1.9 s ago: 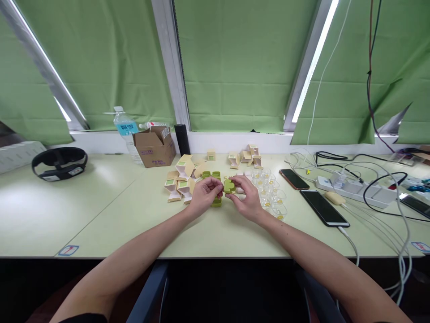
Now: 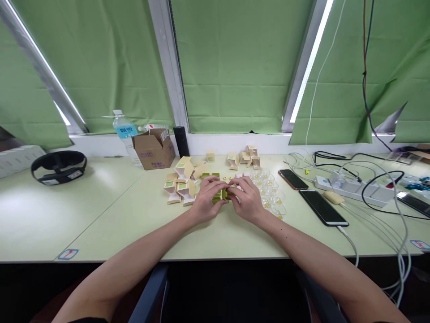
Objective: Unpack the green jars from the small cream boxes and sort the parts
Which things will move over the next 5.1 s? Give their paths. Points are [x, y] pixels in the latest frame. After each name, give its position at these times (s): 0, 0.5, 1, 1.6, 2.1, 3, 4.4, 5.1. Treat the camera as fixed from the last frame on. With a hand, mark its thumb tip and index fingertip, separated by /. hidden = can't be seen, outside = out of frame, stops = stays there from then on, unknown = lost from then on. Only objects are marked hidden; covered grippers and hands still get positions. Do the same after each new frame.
green square jar lid: [224, 193] [222, 189] [216, 180] [219, 197] [216, 212] stops
small cream box: [210, 156] [210, 156] [210, 156] [210, 156] [210, 156] [210, 156] [227, 184] [227, 187]
left hand: [228, 199]/[230, 188] [222, 193]/[226, 183] [215, 186]/[216, 175] [217, 203]/[217, 196] [211, 217]/[213, 215] [211, 161]/[210, 154] [220, 179]/[218, 175] [229, 196]/[219, 176]
right hand: [230, 192]/[225, 193] [233, 188]/[228, 190] [238, 198]/[235, 202] [240, 185]/[239, 188] [233, 189]/[233, 193] [222, 201]/[224, 205] [226, 193]/[229, 176] [227, 195]/[228, 180]

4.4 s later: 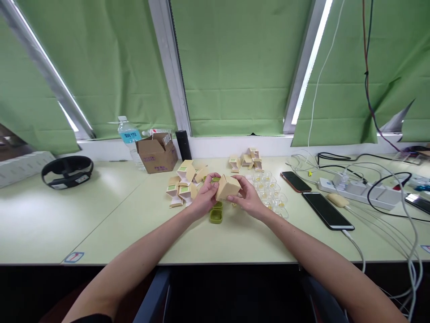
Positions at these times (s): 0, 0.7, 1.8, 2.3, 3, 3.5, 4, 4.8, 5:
small cream box: [228, 188] [227, 190] [228, 191] [217, 191] [214, 201] [215, 201] [214, 201] [219, 198] [216, 192]
left hand: [220, 182]/[219, 178] [230, 199]/[220, 180] [227, 201]/[226, 182] [212, 181]/[217, 180] [219, 187]/[220, 190] [220, 188]/[219, 191] [217, 186]/[219, 191] [219, 185]/[217, 191] [213, 180]/[211, 187]
right hand: [227, 196]/[229, 179] [228, 198]/[229, 183] [238, 196]/[232, 184] [231, 198]/[232, 181] [228, 202]/[223, 188] [230, 206]/[226, 187] [237, 198]/[226, 198] [230, 191]/[232, 195] [239, 181]/[242, 185]

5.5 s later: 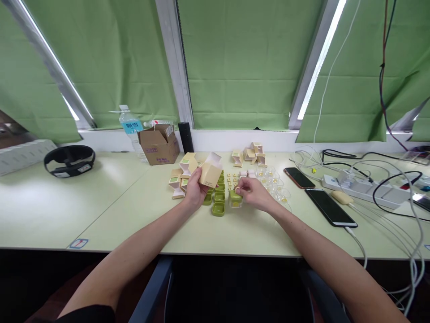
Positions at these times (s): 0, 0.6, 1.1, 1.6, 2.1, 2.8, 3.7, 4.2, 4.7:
small cream box: [210, 174] [214, 178] [231, 179] [232, 178] [232, 177] [231, 176] [231, 178] [232, 177] [237, 172]
green square jar lid: [235, 195] [233, 205] stops
clear plastic jar body: [235, 202] [233, 212] stops
left hand: [202, 167]/[206, 169] [209, 169]/[217, 169] [217, 175]/[223, 173] [228, 189]/[222, 172] [229, 192]/[224, 172] [222, 187]/[212, 179] [222, 189]/[215, 193] [222, 187]/[217, 185] [223, 196]/[219, 195]
right hand: [235, 191]/[239, 192] [234, 193]/[233, 188] [239, 179]/[237, 172] [240, 176]/[243, 171] [240, 174]/[245, 167] [240, 183]/[242, 166] [241, 184]/[243, 167] [240, 183]/[244, 167] [243, 180]/[248, 166]

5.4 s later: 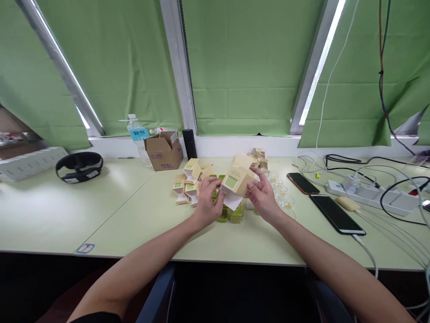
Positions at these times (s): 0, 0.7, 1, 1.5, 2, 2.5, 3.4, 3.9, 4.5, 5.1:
small cream box: [239, 178] [241, 183] [231, 169] [225, 160] [227, 165] stops
green square jar lid: [236, 212] [236, 212] [236, 212] [236, 212] [236, 212] [237, 212] [224, 189] [226, 190] [229, 182] [234, 188]
clear plastic jar body: [236, 218] [236, 218] [236, 218] [236, 218] [236, 218] [237, 219] [266, 202] [278, 218] [273, 226] [273, 226]
white cylindrical jar insert: hidden hidden hidden hidden hidden hidden [229, 194] [231, 195] [234, 183] [239, 188]
left hand: [222, 189]/[226, 184] [231, 192]/[231, 190] [224, 171]/[221, 179] [228, 156]/[224, 160] [224, 157]/[225, 155] [236, 210]/[237, 208] [225, 183]/[219, 186] [227, 184]/[221, 188] [229, 182]/[229, 181] [236, 187]/[239, 181]
right hand: [248, 181]/[251, 169] [249, 180]/[256, 170] [254, 174]/[262, 163] [257, 173]/[259, 171] [244, 184]/[245, 185] [234, 226]/[238, 210] [263, 208]/[261, 197] [277, 227]/[273, 213] [245, 187]/[236, 182] [242, 192]/[236, 182]

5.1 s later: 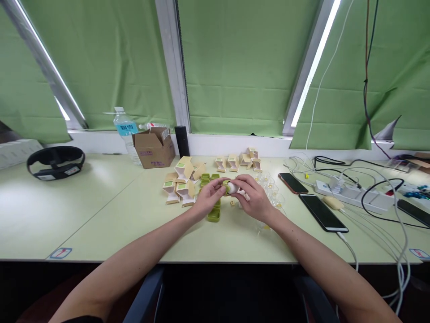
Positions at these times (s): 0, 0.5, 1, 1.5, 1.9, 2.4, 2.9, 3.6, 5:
green square jar lid: [226, 188] [225, 188] [224, 188] [226, 187] [220, 180] [222, 183] [227, 185] [232, 188] [231, 190]
white cylindrical jar insert: [231, 188] [231, 189] [229, 189] [234, 186] [242, 200] [244, 214] stops
left hand: [229, 187]/[231, 181] [228, 194]/[231, 181] [225, 190]/[230, 182] [230, 195]/[229, 181] [223, 188]/[219, 175] [224, 190]/[221, 177] [226, 192]/[227, 175] [230, 197]/[231, 179] [225, 192]/[227, 197]
right hand: [235, 192]/[228, 182] [234, 194]/[227, 185] [232, 194]/[225, 183] [235, 190]/[232, 182] [243, 205]/[242, 198] [246, 225]/[243, 211] [235, 196]/[231, 177] [235, 198]/[228, 180] [231, 198]/[230, 185]

